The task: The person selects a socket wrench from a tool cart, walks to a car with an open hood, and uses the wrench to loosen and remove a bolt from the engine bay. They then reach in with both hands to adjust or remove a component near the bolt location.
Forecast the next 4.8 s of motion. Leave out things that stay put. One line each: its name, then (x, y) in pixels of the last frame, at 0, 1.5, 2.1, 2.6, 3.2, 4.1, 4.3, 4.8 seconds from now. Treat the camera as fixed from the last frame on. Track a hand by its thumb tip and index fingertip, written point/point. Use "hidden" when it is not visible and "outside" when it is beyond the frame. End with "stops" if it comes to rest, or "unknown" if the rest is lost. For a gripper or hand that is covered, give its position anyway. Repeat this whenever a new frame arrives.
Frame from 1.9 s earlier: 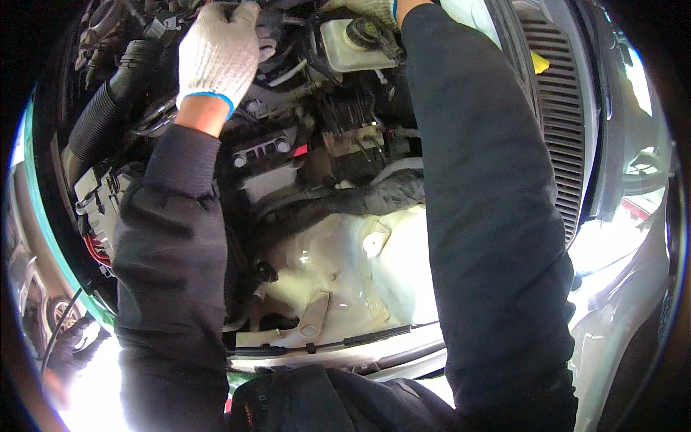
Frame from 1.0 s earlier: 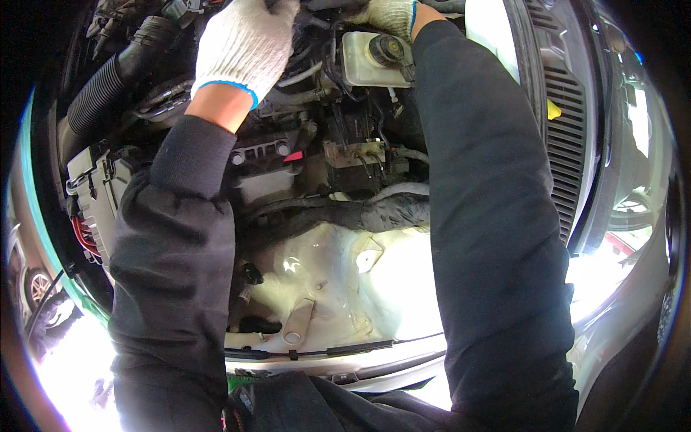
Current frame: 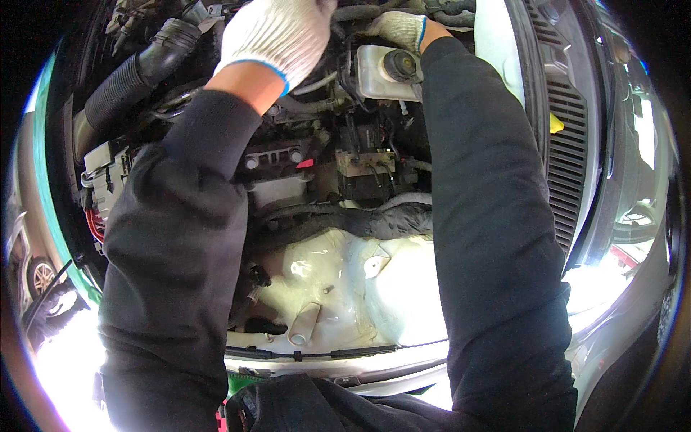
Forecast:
left hand: outside outside/(293, 6) outside/(309, 1) (313, 5)/(298, 10) outside outside outside (326, 3)/(317, 4)

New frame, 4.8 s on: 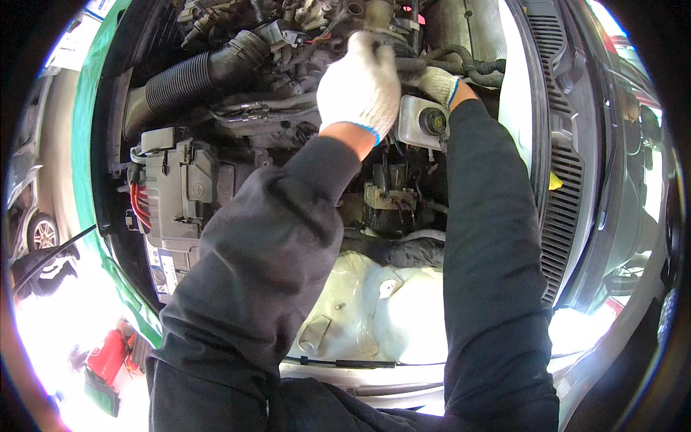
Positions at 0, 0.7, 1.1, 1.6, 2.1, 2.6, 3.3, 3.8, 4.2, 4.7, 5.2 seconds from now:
left hand: (384, 52)/(375, 50) (384, 47)/(374, 45) (355, 68)/(352, 66) (375, 44)/(361, 35) (363, 45)/(353, 45) (357, 42)/(349, 44) (368, 53)/(357, 50) (375, 51)/(360, 47) (361, 49)/(355, 52) (359, 48)/(353, 53) (375, 55)/(361, 53)
right hand: (399, 83)/(395, 78) (396, 81)/(390, 79) (395, 81)/(392, 78) (396, 78)/(391, 76) (395, 75)/(392, 74) (395, 73)/(391, 75) (391, 82)/(386, 75) (391, 80)/(385, 77) (393, 81)/(390, 82) (394, 84)/(389, 77) (388, 78)/(377, 71)

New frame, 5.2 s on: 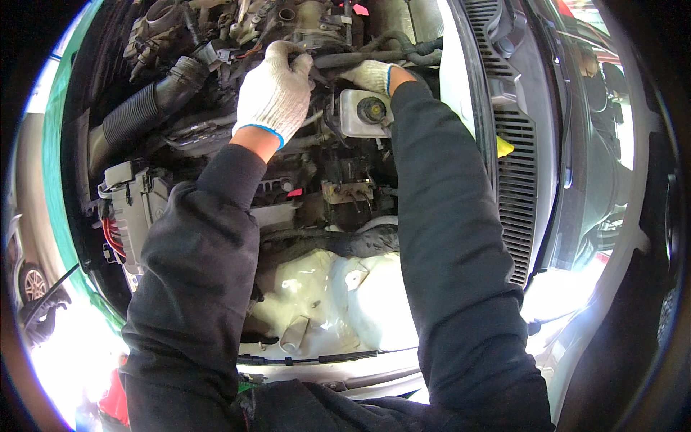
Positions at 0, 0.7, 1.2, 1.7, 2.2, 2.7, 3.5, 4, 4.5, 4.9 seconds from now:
ratchet socket wrench with black handle: (320, 78) (288, 155) (264, 234) (287, 277) (296, 274) (292, 273) (295, 284) stops
left hand: (307, 56)/(295, 57) (309, 83)/(303, 73) (266, 291)/(263, 269) (298, 322)/(294, 304) (302, 315)/(304, 309) (313, 320)/(307, 305) (310, 95)/(317, 94) (335, 64)/(341, 63) (352, 68)/(349, 66) (350, 68)/(350, 64)
right hand: (331, 75)/(320, 69) (347, 79)/(347, 78) (352, 70)/(350, 73) (345, 76)/(348, 72) (398, 128)/(409, 116) (525, 215)/(539, 199) (520, 151)/(537, 141) (512, 146)/(533, 135) stops

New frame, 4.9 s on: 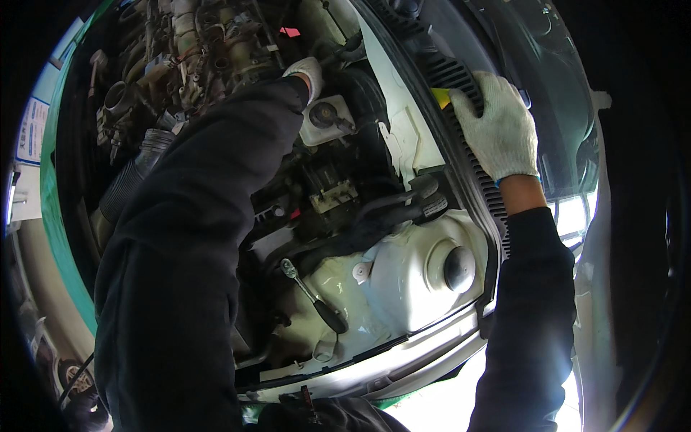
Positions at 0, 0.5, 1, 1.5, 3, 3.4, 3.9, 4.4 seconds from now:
left hand: (302, 88)/(300, 85) (310, 96)/(308, 93) (314, 95)/(314, 92) (309, 98)/(310, 94) (311, 93)/(309, 91) stops

